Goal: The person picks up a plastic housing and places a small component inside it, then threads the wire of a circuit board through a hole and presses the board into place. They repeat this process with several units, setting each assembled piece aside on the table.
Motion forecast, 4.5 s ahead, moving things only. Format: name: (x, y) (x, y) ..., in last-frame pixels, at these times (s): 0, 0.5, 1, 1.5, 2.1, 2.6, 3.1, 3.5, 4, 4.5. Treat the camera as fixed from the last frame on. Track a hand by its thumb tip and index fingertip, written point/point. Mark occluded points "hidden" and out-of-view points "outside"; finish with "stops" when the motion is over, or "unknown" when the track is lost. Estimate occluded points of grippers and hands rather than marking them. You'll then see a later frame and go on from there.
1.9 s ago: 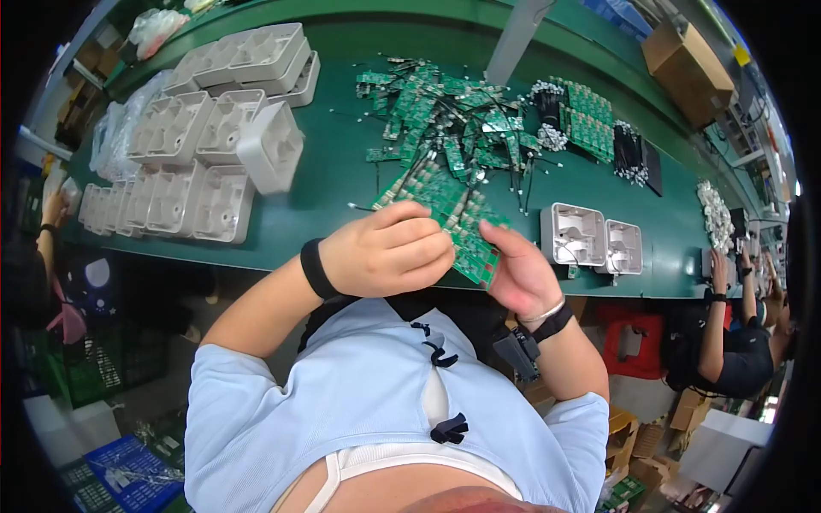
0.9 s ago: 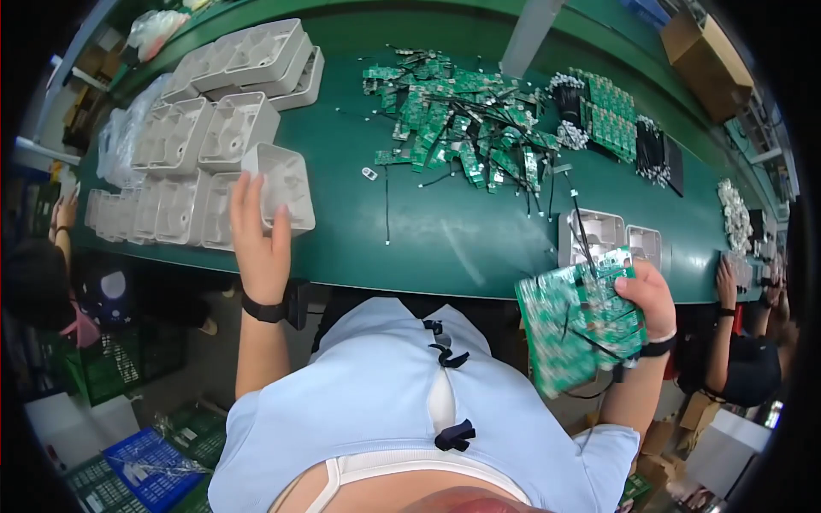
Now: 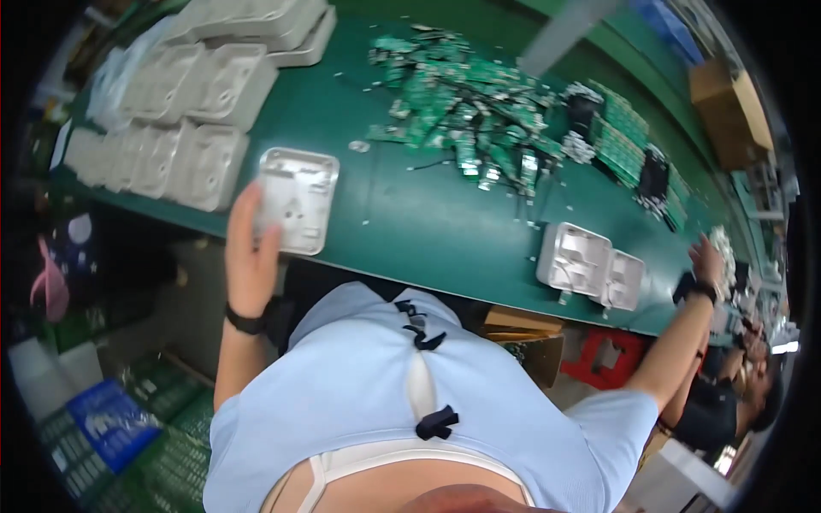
white plastic housing: (295, 200) (289, 207) (283, 205) (286, 203) (283, 203) (283, 202) (271, 191) (271, 192) (292, 204) (291, 205)
small white plastic component: (359, 146) (359, 146) (357, 148) (355, 150) (290, 163) (286, 166) (292, 170) (297, 173) (302, 177) (293, 170)
left hand: (274, 226)/(259, 188) (283, 234)/(275, 193) (287, 257)/(280, 208) (281, 256)/(273, 213) (282, 271)/(278, 223) (279, 271)/(275, 226) (282, 277)/(281, 227) (280, 270)/(278, 232) stops
right hand: (702, 235)/(700, 235) (436, 288)/(430, 258) (371, 166)/(366, 152) (370, 161)/(368, 150) (320, 194)/(303, 174) (323, 191)/(304, 172) (317, 180)/(302, 167) (315, 183)/(297, 168) (333, 185)/(319, 169) (323, 196)/(313, 179)

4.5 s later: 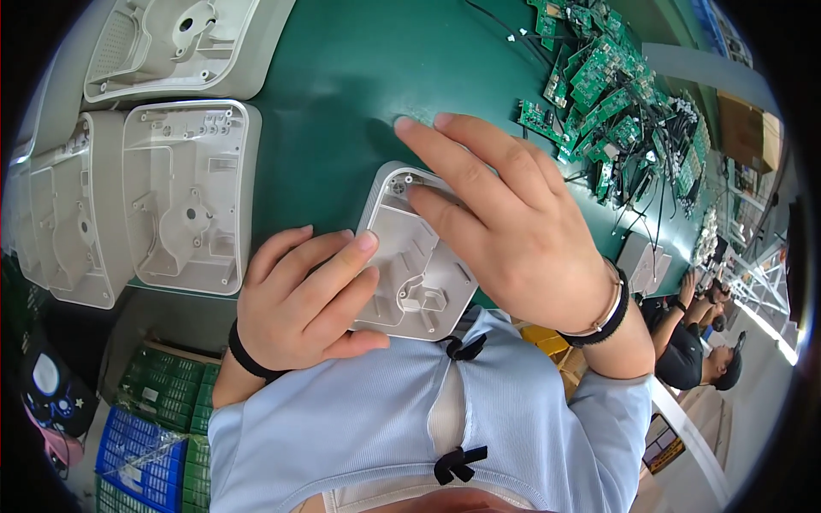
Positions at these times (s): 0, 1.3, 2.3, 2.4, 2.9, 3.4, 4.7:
white plastic housing: (416, 254) (417, 255) (416, 254) (429, 251) (453, 262) stops
left hand: (389, 334)/(363, 271) (425, 340)/(373, 231) (335, 302)/(393, 207) (340, 298)/(397, 210) (364, 268)/(390, 231) (375, 267)/(393, 234) (367, 264)/(397, 236)
right hand: (455, 224)/(432, 191) (471, 262)/(444, 192) (452, 237)/(418, 179) (458, 225)/(417, 176) (498, 238)/(460, 189) (461, 266)/(410, 220) (442, 267)/(414, 231)

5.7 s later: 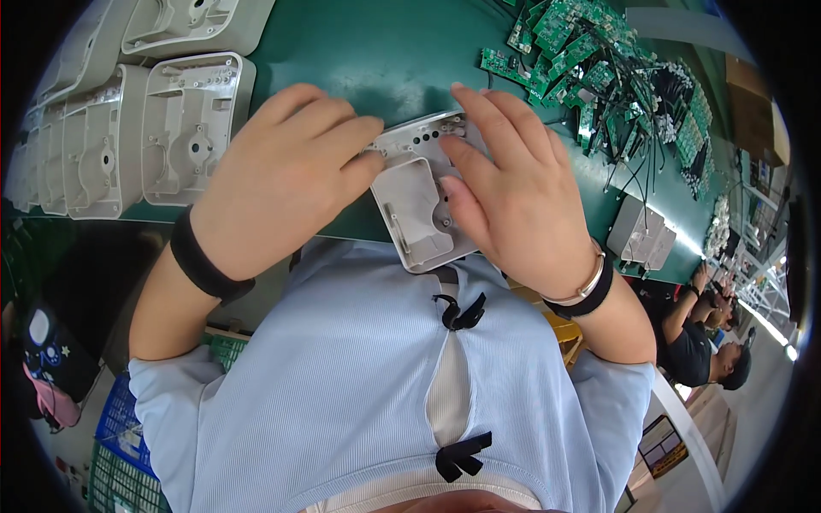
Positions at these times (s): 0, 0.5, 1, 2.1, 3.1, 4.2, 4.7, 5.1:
white plastic housing: (427, 192) (430, 193) (428, 194) (434, 217) (425, 198) (422, 195) (455, 162) (455, 149)
small white plastic component: hidden hidden hidden (464, 165) (421, 145) hidden hidden hidden
left hand: (345, 179)/(369, 154) (347, 170)/(369, 150) (345, 173)/(366, 153) (420, 173)/(437, 147) (385, 248)/(400, 152) (366, 263)/(401, 142) (376, 215)/(385, 79) (425, 213)/(403, 100)
right hand: (458, 183)/(463, 142) (472, 154)/(478, 140) (491, 168)/(468, 144) (481, 175)/(469, 158) (453, 145)/(441, 135) (613, 194)/(626, 183) (667, 154)/(656, 147) (663, 181)/(662, 164)

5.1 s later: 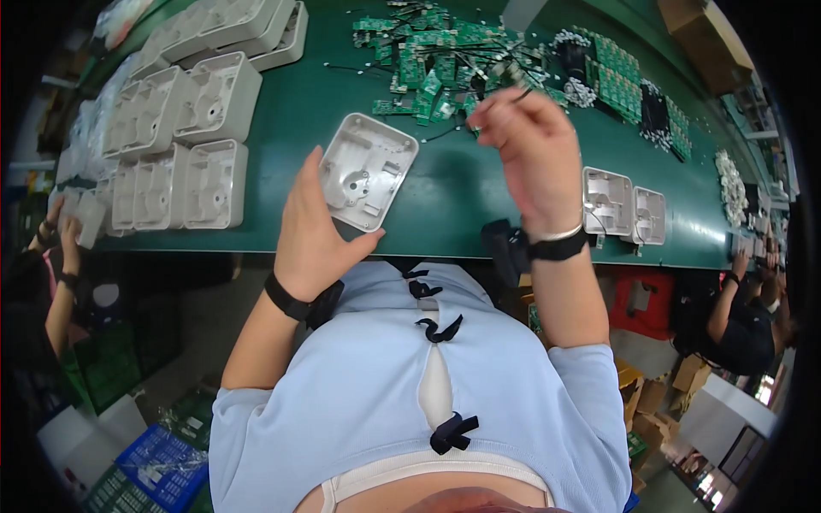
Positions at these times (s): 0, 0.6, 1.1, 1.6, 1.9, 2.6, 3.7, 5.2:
white plastic housing: (366, 172) (364, 164) (362, 160) (357, 161) (356, 171) (364, 169) (593, 202) (687, 210)
small green circuit board with wire: (503, 80) (421, 148) (415, 147) (416, 145) (413, 188) (389, 227) (583, 244) hidden
white housing with wired board: (607, 203) (607, 203) (607, 203) (607, 203) (607, 203) (607, 203) (652, 204) (704, 216)
white housing with wired board: (648, 215) (648, 215) (648, 215) (648, 215) (648, 215) (648, 215) (681, 213) (717, 227)
left hand: (371, 232)/(319, 148) (361, 225)/(319, 147) (373, 229)/(322, 149) (363, 231)/(313, 147) (363, 244)/(320, 149) (359, 245)/(319, 151) (430, 228)/(447, 164) (131, 126)/(129, 131)
right hand: (508, 105)/(497, 94) (378, 184)/(382, 179) (379, 189)/(375, 178) (423, 165)/(431, 158) (411, 196)/(401, 169) (398, 233)/(387, 221) (591, 243)/(589, 234) (635, 216)/(639, 201)

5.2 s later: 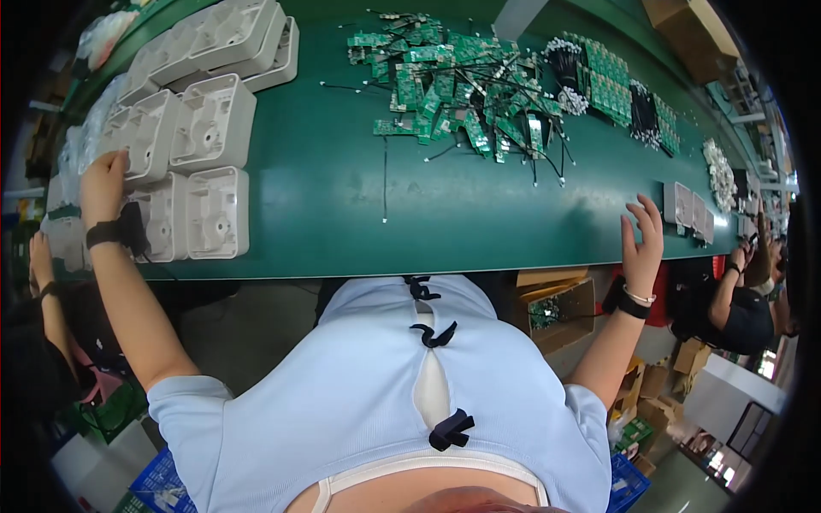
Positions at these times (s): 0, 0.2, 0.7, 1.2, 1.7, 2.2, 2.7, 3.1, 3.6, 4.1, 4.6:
white plastic housing: (146, 135) (135, 138) (384, 258) (392, 244) (386, 245) (444, 252) (459, 234) (457, 233) (462, 228) (464, 226) (455, 227)
white plastic housing: (115, 136) (104, 138) (329, 172) (345, 168) stops
small green circuit board with wire: hidden hidden (533, 129) (542, 135) (497, 151) (503, 165) (485, 167) (476, 175) (490, 186) (473, 225) (454, 264)
left hand: (121, 153)/(120, 158) (103, 160)/(100, 161) (318, 221)/(313, 214) (346, 221)/(339, 208) (375, 289)/(324, 223) (420, 270)/(396, 188) (432, 264)/(413, 173) (431, 267)/(408, 178) (425, 264)/(407, 173) (421, 259)/(407, 174) (426, 267)/(392, 177)
right hand: (630, 216)/(633, 202) (610, 189)/(608, 176) (542, 148)/(526, 147) (570, 139)/(559, 122) (485, 179)/(477, 172) (484, 220)/(485, 210) (456, 233)/(457, 225) (456, 238)/(451, 227) (502, 211)/(484, 193) (494, 263)/(476, 246) (461, 281)/(457, 261)

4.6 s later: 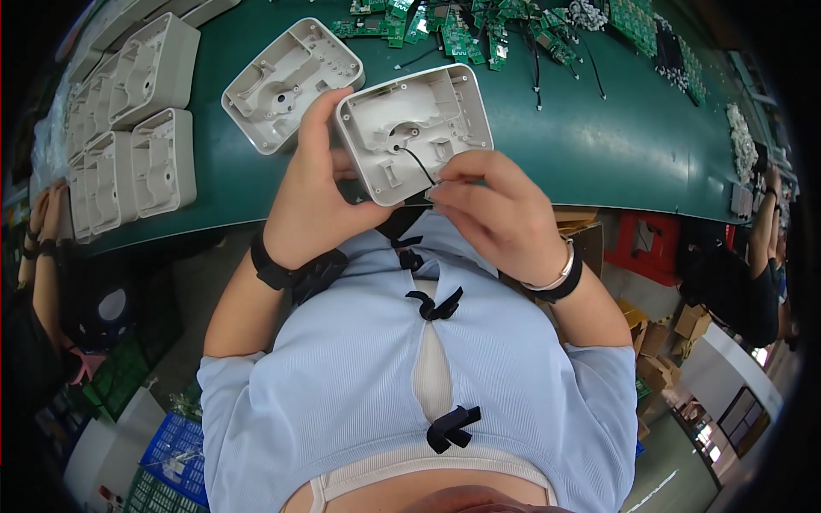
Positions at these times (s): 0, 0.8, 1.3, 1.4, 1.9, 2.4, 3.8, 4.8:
white plastic housing: (413, 133) (407, 134) (613, 139) (668, 144) (699, 156) (733, 175) stops
white plastic housing: (289, 85) (289, 85) (289, 85) (289, 85) (295, 88) (417, 132) (435, 120) (435, 116)
small green circuit board with wire: (432, 195) (423, 202) (551, 201) (619, 187) (682, 181) hidden hidden hidden
small green circuit board with wire: hidden hidden hidden hidden hidden hidden (497, 84) (495, 104)
left hand: (397, 199)/(348, 88) (392, 197)/(352, 92) (287, 208)/(257, 117) (251, 183)/(211, 113) (280, 158)/(212, 78) (365, 200)/(316, 67) (426, 185)/(397, 61) (406, 180)/(385, 66)
right hand: (443, 217)/(435, 191) (434, 193)/(427, 171) (568, 192)/(562, 186) (629, 182)/(626, 176) (687, 175)/(689, 170) (652, 127)/(656, 112) (450, 142)/(445, 129) (516, 148)/(504, 137)

